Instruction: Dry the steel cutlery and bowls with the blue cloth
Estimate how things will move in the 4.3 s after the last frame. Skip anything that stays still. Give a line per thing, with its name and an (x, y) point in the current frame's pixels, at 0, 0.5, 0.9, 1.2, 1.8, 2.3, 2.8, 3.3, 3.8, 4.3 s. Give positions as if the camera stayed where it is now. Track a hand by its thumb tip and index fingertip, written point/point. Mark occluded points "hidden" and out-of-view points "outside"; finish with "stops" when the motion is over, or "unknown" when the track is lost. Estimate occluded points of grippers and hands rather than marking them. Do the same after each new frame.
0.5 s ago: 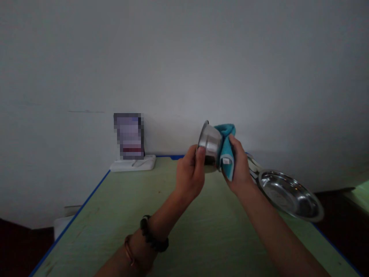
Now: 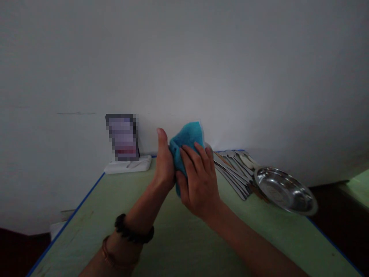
small steel bowl: (193, 158) (189, 152) (186, 149) (206, 166) (185, 137) (206, 157) (190, 142) (210, 154) (195, 180) (187, 189)
blue cloth: (186, 146) (223, 142) (202, 146) (207, 151) (204, 139) (225, 136) (203, 138) (224, 141) (209, 149) (200, 179)
right hand: (180, 173)/(180, 150) (234, 139)/(221, 134) (197, 159)/(212, 135) (209, 144)/(206, 138) (190, 159)/(209, 132) (235, 133)/(221, 137) (196, 157)/(206, 130) (234, 132)/(228, 140) (216, 145)/(210, 150) (197, 169)/(193, 166)

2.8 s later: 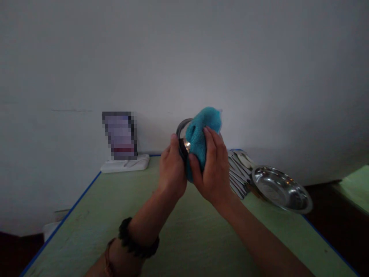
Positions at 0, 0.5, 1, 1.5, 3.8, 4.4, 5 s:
small steel bowl: (189, 141) (208, 153) (193, 179) (185, 188) (208, 156) (204, 150) (203, 149)
blue cloth: (202, 137) (223, 140) (208, 148) (199, 179) hidden (199, 137) (200, 143)
left hand: (177, 135)/(191, 145) (211, 160)/(208, 165) (198, 197)/(194, 189) (179, 169)/(176, 170) (188, 137)/(201, 126) (184, 140)/(191, 128) (179, 134)/(189, 125)
right hand: (194, 157)/(205, 129) (233, 132)/(227, 139) (215, 145)/(209, 149) (196, 169)/(191, 165) unknown

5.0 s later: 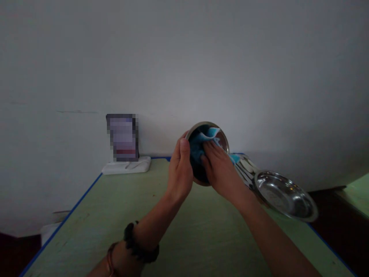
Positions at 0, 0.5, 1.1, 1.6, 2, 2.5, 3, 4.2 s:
small steel bowl: (206, 152) (194, 144) (191, 140) (200, 171) (193, 186) (203, 143) (194, 182) (194, 180)
blue cloth: (203, 146) (193, 161) (202, 146) (208, 151) (204, 156) (215, 146) (207, 156) (210, 156)
left hand: (183, 137)/(192, 128) (165, 130)/(178, 124) (160, 141)/(171, 123) (195, 142)/(205, 146) (198, 150)/(204, 162) (194, 143)/(189, 125) (201, 166)/(214, 159) (197, 165)/(207, 150)
right hand: (205, 157)/(202, 144) (190, 174)/(181, 167) (202, 151)/(203, 146) (210, 151)/(214, 151) (203, 158)/(205, 151) (212, 149)/(210, 148) (206, 163)/(200, 149) (209, 161)/(205, 157)

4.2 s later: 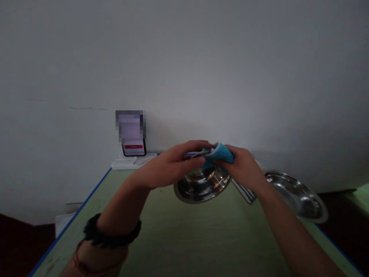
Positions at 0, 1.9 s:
small steel bowl: (202, 177) (180, 126)
blue cloth: (217, 154) (196, 182)
left hand: (206, 162)/(216, 147) (167, 125)/(166, 114)
right hand: (216, 159)/(212, 154) (200, 184)/(197, 164)

